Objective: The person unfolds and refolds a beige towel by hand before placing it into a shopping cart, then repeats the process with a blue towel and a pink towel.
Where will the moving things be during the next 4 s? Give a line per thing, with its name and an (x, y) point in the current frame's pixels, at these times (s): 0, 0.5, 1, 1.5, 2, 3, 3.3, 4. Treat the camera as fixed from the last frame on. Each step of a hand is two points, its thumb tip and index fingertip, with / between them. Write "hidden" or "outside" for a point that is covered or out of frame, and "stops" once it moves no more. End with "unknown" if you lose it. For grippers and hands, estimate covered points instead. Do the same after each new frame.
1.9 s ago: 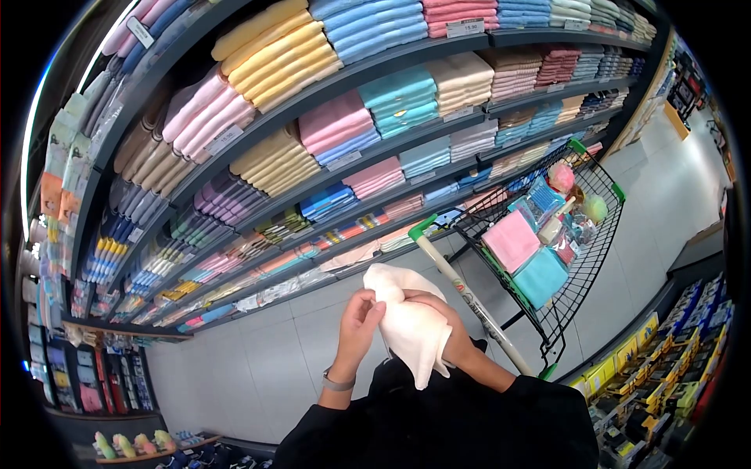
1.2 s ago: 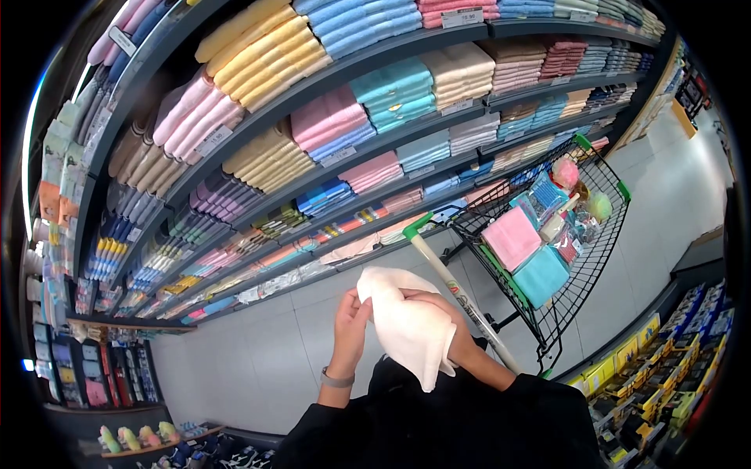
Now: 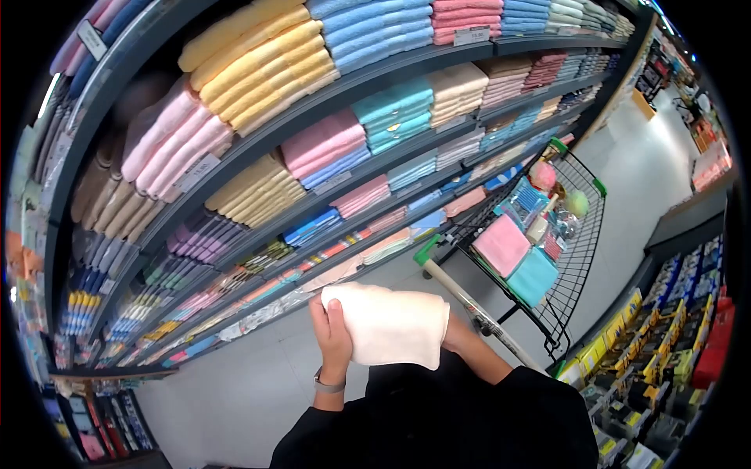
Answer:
beige towel: (390, 325) (411, 303) (458, 280) (456, 274) (455, 286) (452, 294) (451, 301) (452, 312)
left hand: (333, 301)/(336, 293) (361, 284)/(351, 260) (420, 275)/(413, 253) (419, 270)/(411, 248) (413, 291)/(399, 244) (417, 275)/(410, 256) (414, 287)/(412, 260) (416, 304)/(424, 278)
right hand: (411, 313)/(402, 299) (438, 282)/(427, 272) (488, 266)/(480, 255) (506, 273)/(474, 269) (483, 304)/(469, 287) (477, 309)/(461, 295) (482, 296)/(462, 296) (483, 304)/(467, 300)

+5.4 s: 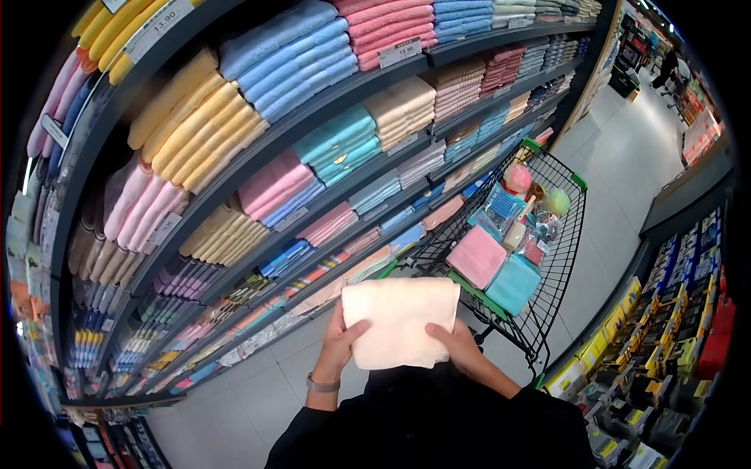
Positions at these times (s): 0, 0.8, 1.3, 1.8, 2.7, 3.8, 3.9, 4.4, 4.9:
beige towel: (400, 321) (394, 313) (408, 296) (405, 284) (397, 285) (439, 308) (446, 309) (484, 311) (533, 266)
left hand: (367, 320)/(357, 290) (364, 316)/(354, 301) (370, 303)/(366, 288) (365, 293)/(365, 280) (359, 299)/(349, 283) (410, 319)/(395, 297) (421, 315)/(408, 288) (458, 312)/(460, 285) (454, 282)/(456, 278)
right hand: (429, 327)/(423, 318) (423, 345)/(421, 340) (446, 326)/(440, 304) (438, 317)/(437, 294) (441, 303)/(449, 296) (464, 313)/(454, 299) (473, 312)/(463, 297) (528, 303)/(502, 278) (554, 268)/(546, 265)

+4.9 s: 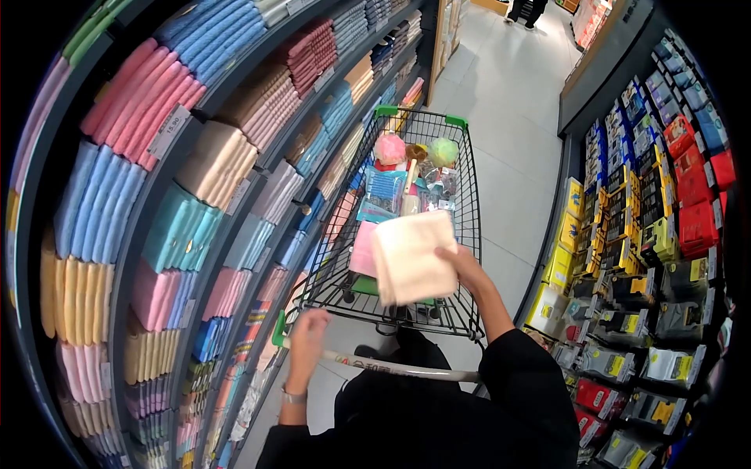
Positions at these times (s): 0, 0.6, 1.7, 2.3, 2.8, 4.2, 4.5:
beige towel: (414, 258) (431, 268) (444, 256) (448, 225) stops
black wire shopping cart with green trim: (405, 234) (402, 235) (402, 234) (400, 245) (409, 248) (419, 200) (421, 188)
left hand: (323, 322)/(325, 317) (348, 341)/(349, 338) (343, 344)/(342, 340) (345, 366)/(343, 368) (361, 369)/(356, 372) (374, 281)/(369, 285) (370, 259)/(365, 266)
right hand: (438, 250)/(432, 246) (445, 261)/(442, 259) (448, 268)/(451, 265) (361, 365)/(354, 363) (396, 373)/(404, 374) (409, 303)/(409, 304) (402, 278)/(408, 285)

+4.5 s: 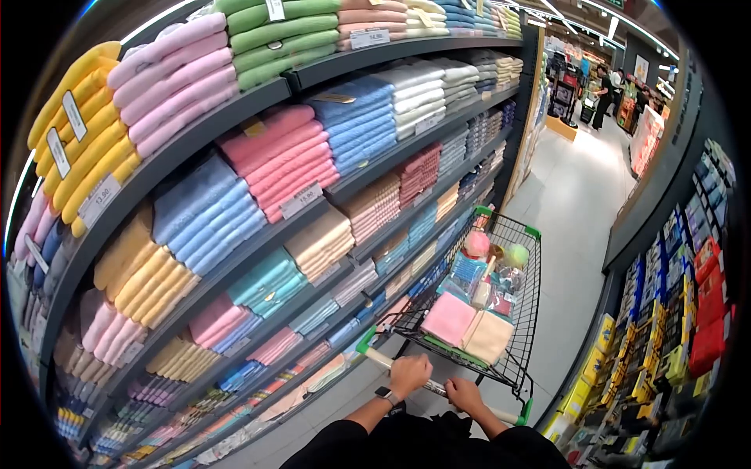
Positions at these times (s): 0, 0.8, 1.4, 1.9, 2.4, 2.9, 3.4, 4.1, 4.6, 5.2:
black wire shopping cart with green trim: (475, 312) (476, 287) (491, 271) (495, 275) (489, 280) (489, 282) (484, 281) (479, 283) (469, 290) (464, 303)
left hand: (427, 361)/(421, 366) (429, 328)/(424, 332) (451, 313)/(447, 317) (457, 322)/(451, 326) (450, 331)/(446, 332) (448, 336)/(444, 337) (447, 335)/(443, 337) (444, 335)/(440, 337) (437, 344)/(434, 346) (431, 364)/(428, 364)
right hand: (447, 382)/(449, 389) (446, 353)/(447, 358) (455, 327)/(455, 331) (457, 328)/(458, 327) (453, 334)/(451, 330) (411, 354)/(409, 353) (404, 348)/(400, 346) (397, 346)/(393, 348) (385, 350)/(381, 350) (383, 372)/(378, 372)

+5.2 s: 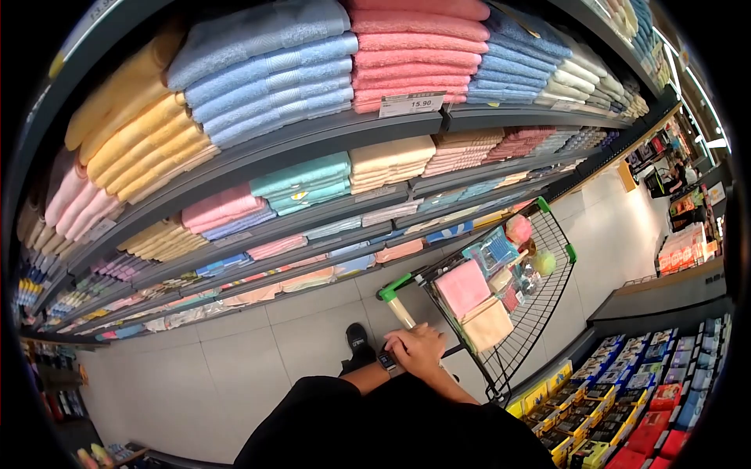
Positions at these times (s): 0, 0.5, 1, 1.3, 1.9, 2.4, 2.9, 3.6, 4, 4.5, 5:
black wire shopping cart with green trim: (493, 293) (496, 302) (494, 307) stops
light blue towel: (258, 36) (258, 36) (258, 36) (258, 36) (289, 16) (278, 13) (398, 247) (402, 350) (395, 349) (387, 359) (326, 377)
left hand: (438, 343)/(436, 341) (441, 357)/(437, 354) (436, 360)/(433, 356) (417, 364)/(418, 359) (258, 43)/(255, 6) (242, 34)/(236, 7) (316, 325)/(309, 287) (384, 366)/(387, 349) (402, 379)/(390, 342) (371, 366)/(371, 347) (285, 377)/(308, 354)
right hand: (397, 340)/(392, 338) (411, 364)/(407, 360) (402, 361)/(398, 356) (409, 346)/(406, 340) (399, 349)/(404, 341) (400, 350)/(403, 341) (420, 351)/(409, 348) (432, 337)/(411, 331) (407, 359)/(405, 327) (424, 368)/(414, 342) (471, 355)/(452, 337)

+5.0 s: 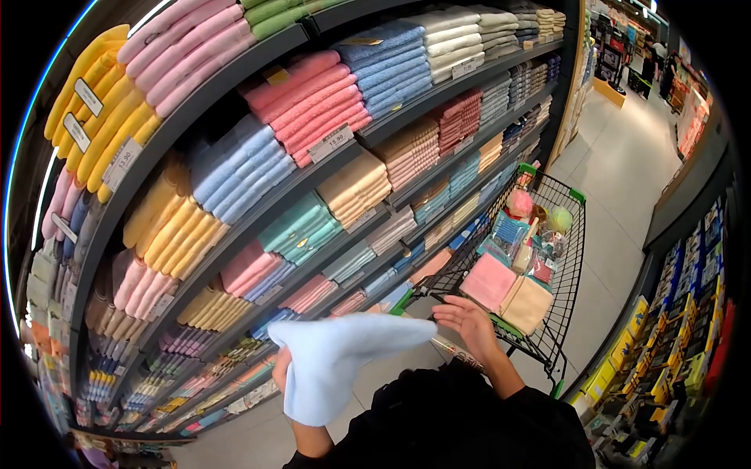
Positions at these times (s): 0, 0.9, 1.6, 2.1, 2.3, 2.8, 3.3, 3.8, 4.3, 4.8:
light blue towel: (334, 355) (391, 326) (384, 325) (382, 326) (379, 330) (371, 333) (371, 329) (373, 328) (378, 331) (371, 327)
left hand: (287, 343)/(305, 328) (326, 340)/(354, 321) (338, 346)/(353, 322) (345, 329)/(353, 317) (338, 332)/(347, 319) (331, 334)/(339, 323) (334, 331)/(342, 321) (332, 327)/(343, 318) (341, 326)/(352, 316) (338, 324)/(347, 314)
right hand: (463, 308)/(444, 300) (424, 314)/(415, 316) (420, 314)/(411, 316) (414, 318)/(407, 318) (408, 325)/(403, 324) (401, 328)/(400, 319) (406, 328)/(403, 319) (404, 323)/(396, 319) (400, 327)/(394, 328) (400, 325)/(401, 306)

